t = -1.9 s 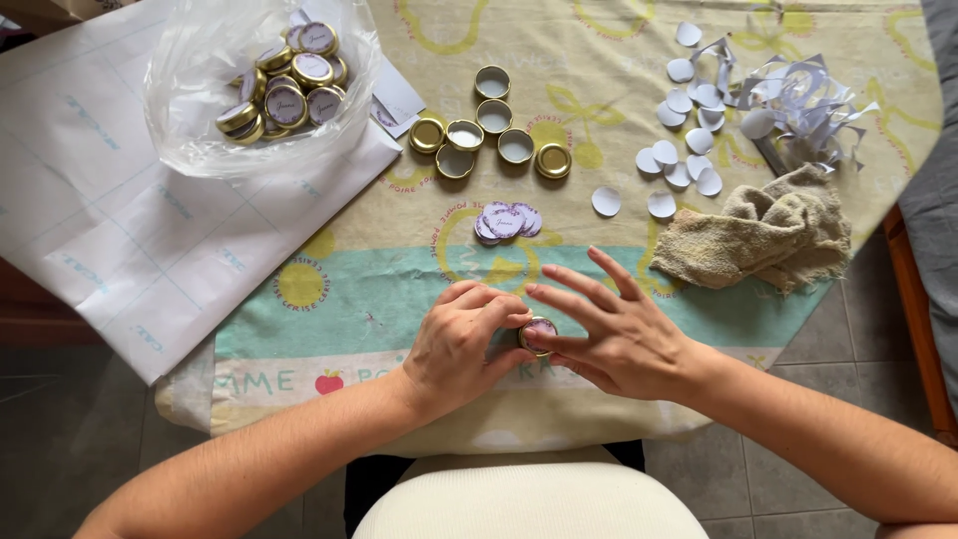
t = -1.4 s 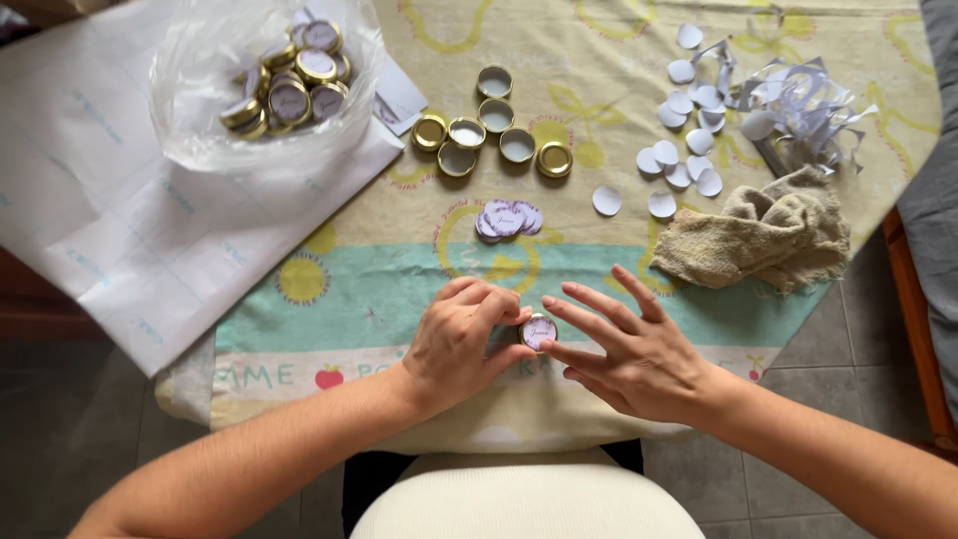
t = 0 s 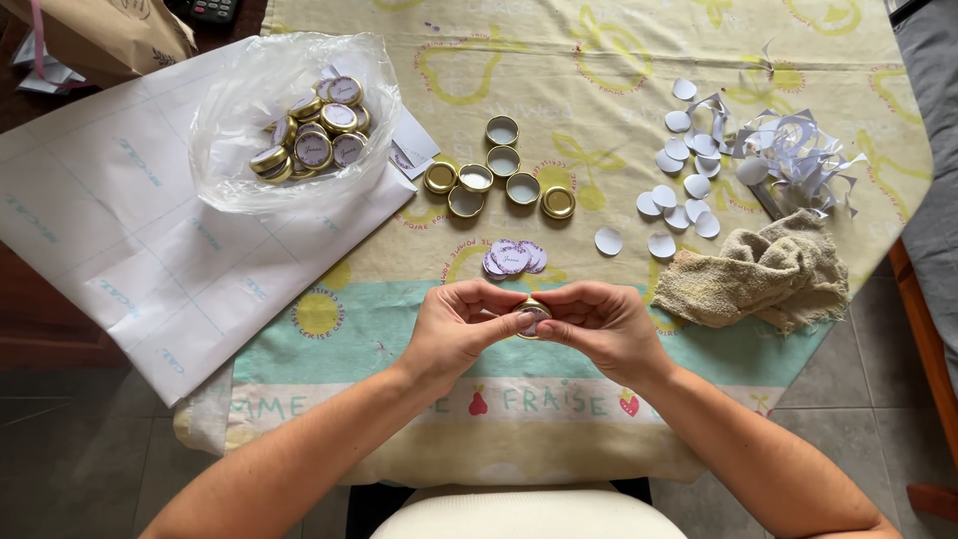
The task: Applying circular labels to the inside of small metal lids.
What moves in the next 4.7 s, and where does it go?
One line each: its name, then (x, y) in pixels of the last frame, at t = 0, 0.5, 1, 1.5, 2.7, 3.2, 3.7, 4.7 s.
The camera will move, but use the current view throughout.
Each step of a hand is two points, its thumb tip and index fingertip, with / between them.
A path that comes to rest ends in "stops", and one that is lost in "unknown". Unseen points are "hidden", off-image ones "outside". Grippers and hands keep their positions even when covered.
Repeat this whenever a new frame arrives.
gold lid with purple label: (530, 317) (534, 318) (541, 321) (538, 326) (538, 332) (535, 307) (531, 305) (545, 332)
left hand: (538, 321)/(529, 294) (530, 319)/(528, 296) (531, 326)/(531, 314) (532, 332)/(530, 322) (526, 323)/(528, 320) (528, 317)/(529, 291) (539, 324)/(530, 287) (546, 368)/(544, 305)
right hand: (538, 332)/(535, 299) (543, 328)/(539, 297) (541, 331)/(540, 302) (542, 333)/(540, 310) (551, 321)/(544, 310) (556, 304)/(542, 283) (549, 310)/(541, 283) (544, 369)/(545, 335)

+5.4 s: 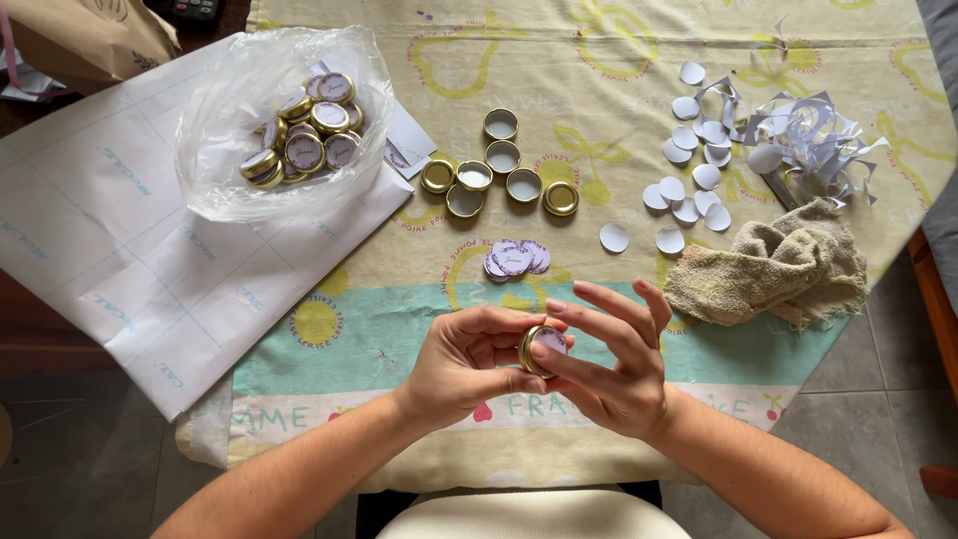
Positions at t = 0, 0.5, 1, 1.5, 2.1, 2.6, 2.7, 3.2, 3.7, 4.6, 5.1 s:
gold lid with purple label: (542, 350) (543, 342) (541, 339) (537, 338) (545, 338) (544, 337) (547, 340) (548, 346) (544, 349) (547, 334) (528, 319)
left hand: (551, 398)/(549, 325) (540, 382)/(533, 319) (545, 381)/(535, 320) (554, 372)/(535, 323) (558, 369)/(548, 323) (557, 367)/(544, 323) (561, 366)/(549, 326) (565, 366)/(553, 334) (565, 366)/(550, 334) (560, 364)/(538, 325) (538, 345)/(535, 283)
right hand: (543, 380)/(532, 356) (544, 377)/(550, 327) (552, 362)/(557, 357) (561, 325)/(552, 306) (561, 324)/(558, 320) (548, 360)/(548, 317) (544, 358)/(547, 319) (537, 348)/(548, 337) (543, 332)/(548, 337) (551, 350)/(549, 323) (570, 310)/(538, 289)

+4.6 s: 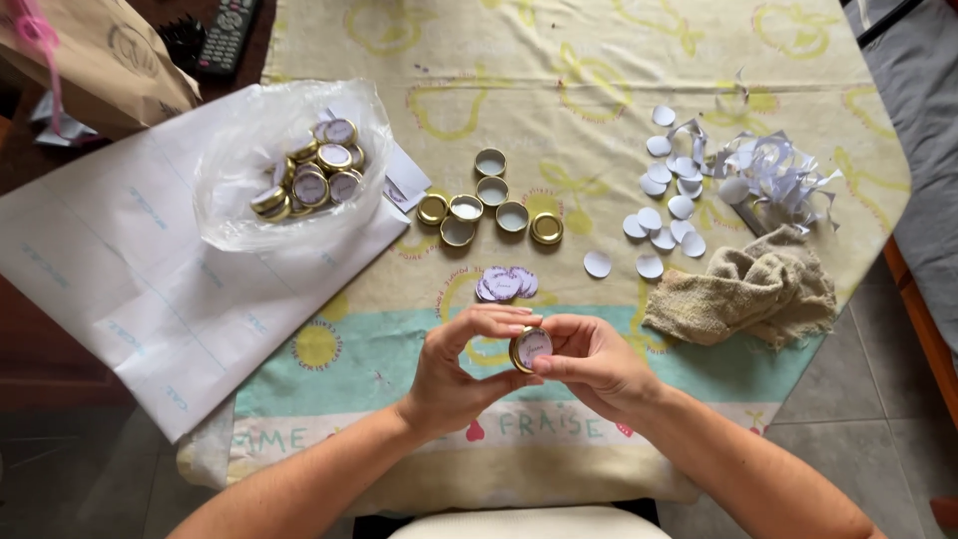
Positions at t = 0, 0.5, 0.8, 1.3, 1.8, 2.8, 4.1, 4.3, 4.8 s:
gold lid with purple label: (530, 350) (513, 337) (310, 165) (308, 182) stops
plain gold lid: (458, 231) (458, 231) (458, 231) (458, 231) (535, 257) hidden (528, 388) stops
beige cloth rag: (745, 295) (745, 295) (745, 295) (745, 295) (767, 285) (792, 293) (740, 308) stops
left hand: (541, 376)/(519, 339) (521, 359)/(516, 301) (319, 182)/(301, 140) (459, 260)/(453, 241) (526, 251)/(525, 262) (658, 222)/(720, 284) (442, 282)/(454, 286) (468, 309)/(470, 302) (461, 306)/(465, 304)
right hand: (535, 366)/(533, 341) (551, 328)/(523, 310) (557, 348)/(535, 326) (674, 316)/(662, 293) (675, 349)/(678, 310) (646, 365)/(671, 277) (530, 406)/(531, 388) (534, 316)/(535, 305) (492, 312)/(498, 281)

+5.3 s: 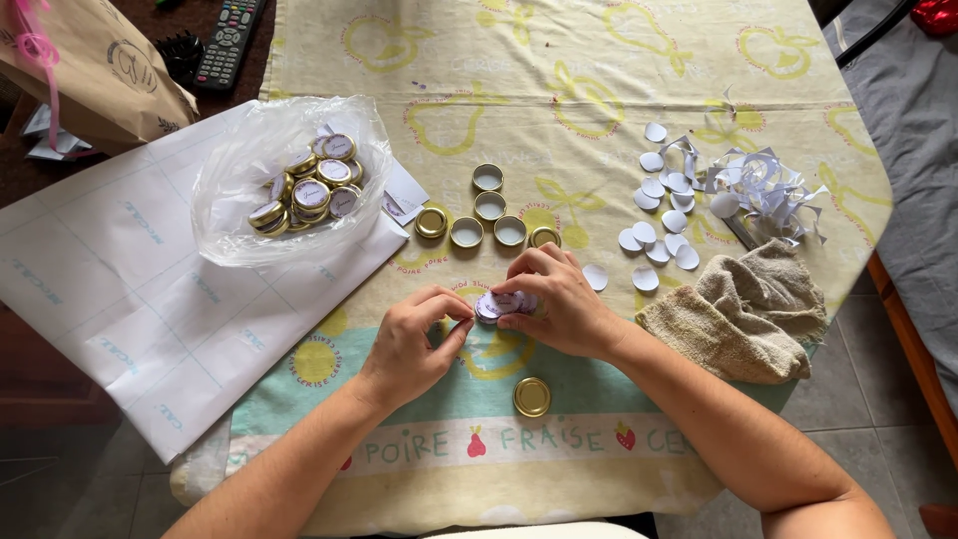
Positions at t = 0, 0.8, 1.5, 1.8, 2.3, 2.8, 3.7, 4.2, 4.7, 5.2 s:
round purple and white label: (504, 302) (503, 300) (494, 301) (526, 260) (519, 292) (520, 317) (525, 347) (527, 360) stops
left hand: (469, 321)/(473, 319) (471, 323)/(473, 322) (471, 325)/(475, 323) (471, 320)/(475, 318) (505, 304)/(501, 279) (520, 333)/(519, 294) (532, 380)/(526, 352) (538, 397)/(535, 357) stops
right hand: (495, 324)/(501, 295) (496, 314)/(503, 295) (501, 299)/(508, 299) (527, 267)/(524, 264) (522, 296)/(514, 267) (531, 322)/(535, 311) (544, 369)/(547, 351) (557, 379)/(546, 363) stops

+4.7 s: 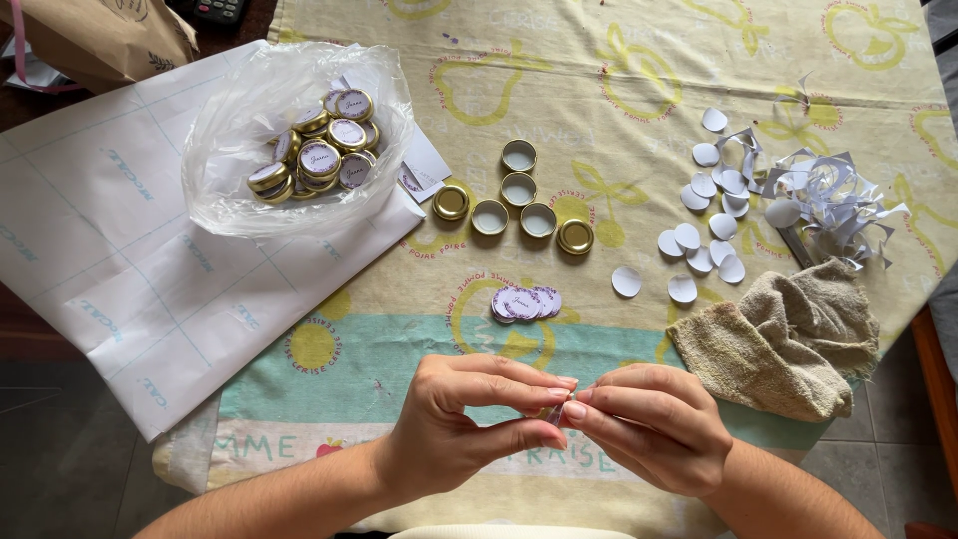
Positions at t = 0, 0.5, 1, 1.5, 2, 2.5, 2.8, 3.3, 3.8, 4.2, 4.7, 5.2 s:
right hand: (581, 423)/(571, 404) (581, 425)/(572, 405) (579, 427)/(570, 408) (578, 430)/(570, 411) (579, 431)/(570, 411) (579, 431)/(569, 412) (582, 436)/(572, 414) (583, 434)/(569, 414) (588, 438)/(574, 418) stops

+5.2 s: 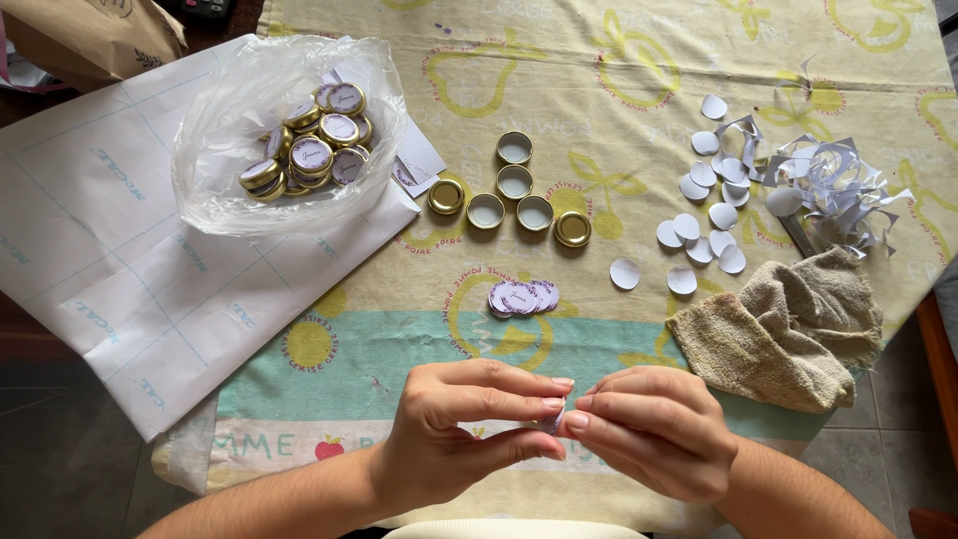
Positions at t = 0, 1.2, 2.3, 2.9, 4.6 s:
round purple and white label: (555, 422) (543, 386) (541, 387) (541, 388) (559, 412)
left hand: (557, 454)/(557, 411) (547, 414)/(554, 396) (548, 415)/(554, 394) (545, 414)/(553, 397) (556, 445)/(555, 422)
right hand: (583, 439)/(573, 416) (563, 401)/(557, 405) (562, 399)/(558, 406) (560, 400)/(556, 407) (585, 437)/(575, 414)

